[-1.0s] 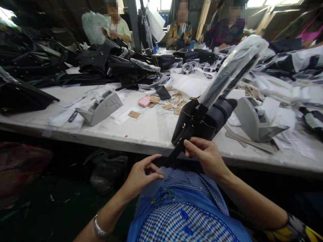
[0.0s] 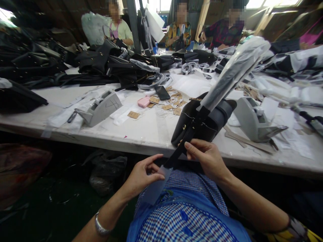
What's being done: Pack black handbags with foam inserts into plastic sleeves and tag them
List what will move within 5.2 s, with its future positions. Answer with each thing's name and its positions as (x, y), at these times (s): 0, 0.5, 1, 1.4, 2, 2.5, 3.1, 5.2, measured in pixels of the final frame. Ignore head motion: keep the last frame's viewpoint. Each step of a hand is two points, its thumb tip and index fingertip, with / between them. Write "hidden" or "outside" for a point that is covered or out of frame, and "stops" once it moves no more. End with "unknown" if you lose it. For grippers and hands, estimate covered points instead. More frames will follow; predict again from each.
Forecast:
small clear plastic sleeve: (156, 185) (158, 182) (159, 181) (174, 161) (181, 148) (178, 147) (181, 146) hidden
left hand: (165, 178)/(162, 155) (165, 175)/(163, 153) (166, 171)/(163, 153) (178, 151)/(175, 141) (186, 132)/(180, 124) (178, 140)/(178, 140) (181, 142)/(181, 139) unknown
right hand: (185, 144)/(184, 151) (184, 144)/(185, 152) (183, 145)/(186, 155) (190, 142)/(187, 155) (186, 139)/(182, 146) (186, 137)/(184, 148) (185, 134)/(183, 143) (277, 114)/(274, 122)

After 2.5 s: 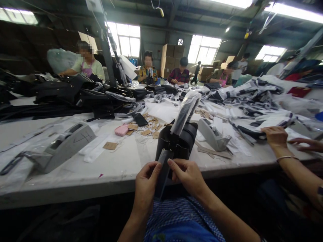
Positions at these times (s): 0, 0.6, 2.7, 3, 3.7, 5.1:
small clear plastic sleeve: (162, 173) (165, 171) hidden hidden hidden (169, 173)
piece of clear tape: hidden hidden hidden (228, 138) (226, 144) (171, 170)
right hand: (167, 161)/(168, 173) (166, 158)/(166, 167) (222, 129)/(223, 135) (229, 124)/(225, 131) (221, 146)/(220, 149) (173, 174)/(169, 173)

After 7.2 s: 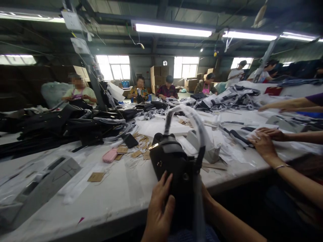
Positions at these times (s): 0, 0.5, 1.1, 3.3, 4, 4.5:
black handbag: (173, 168) (150, 171) (154, 168) (157, 173) (150, 177) (151, 175)
small clear plastic sleeve: (199, 205) (116, 212) hidden hidden hidden hidden
white foam sheet: (153, 128) (153, 128) (153, 128) (153, 126) (151, 166) (152, 167)
left hand: (171, 193)/(168, 173) (170, 202)/(180, 186) (143, 190)/(147, 172) (155, 190)/(161, 179) (150, 195)/(157, 182) (149, 197)/(156, 184)

